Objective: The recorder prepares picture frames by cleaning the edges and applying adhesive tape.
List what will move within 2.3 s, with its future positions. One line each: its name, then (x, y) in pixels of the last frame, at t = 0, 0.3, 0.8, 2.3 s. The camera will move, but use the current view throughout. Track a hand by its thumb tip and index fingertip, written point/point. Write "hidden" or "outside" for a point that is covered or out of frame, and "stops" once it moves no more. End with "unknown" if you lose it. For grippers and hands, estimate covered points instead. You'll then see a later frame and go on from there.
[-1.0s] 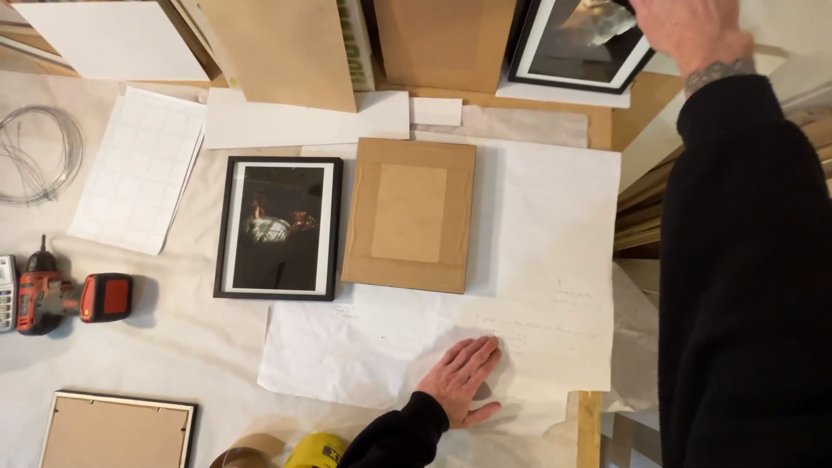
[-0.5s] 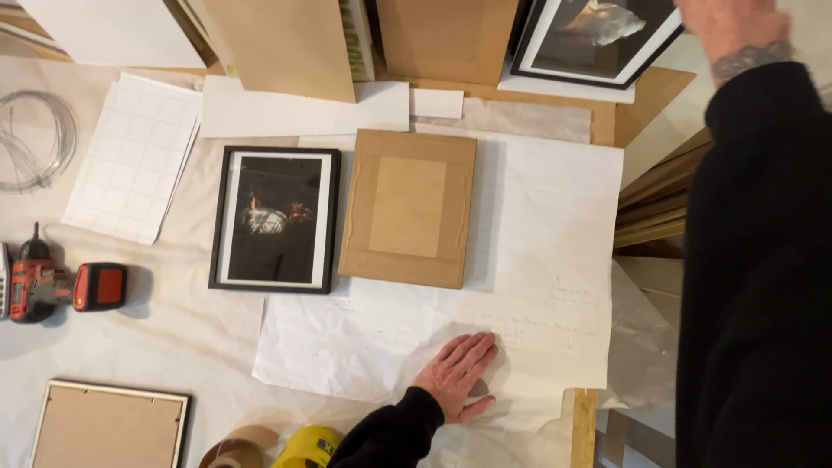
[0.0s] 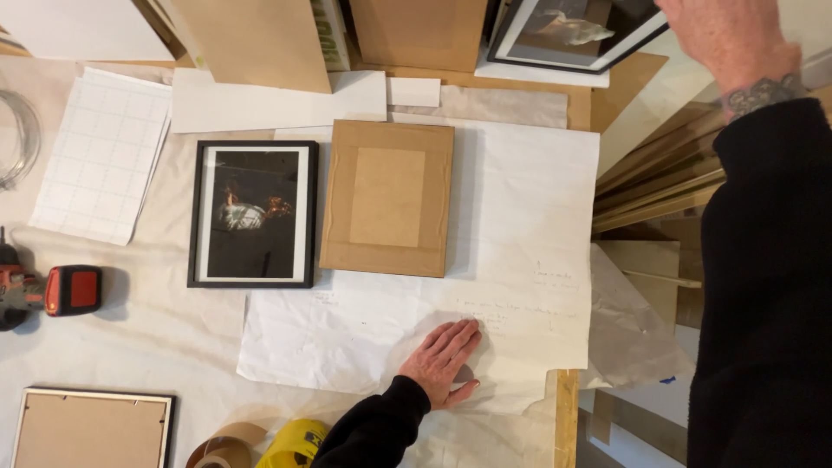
black picture frame with photo and brown backing: (580, 29) (568, 56) (558, 99) (483, 269)
left hand: (476, 385)/(476, 334) (478, 391)/(478, 339) (469, 130)/(479, 136) (411, 381)/(399, 336)
right hand: outside (631, 56)/(640, 41) (584, 146)/(588, 130) unknown

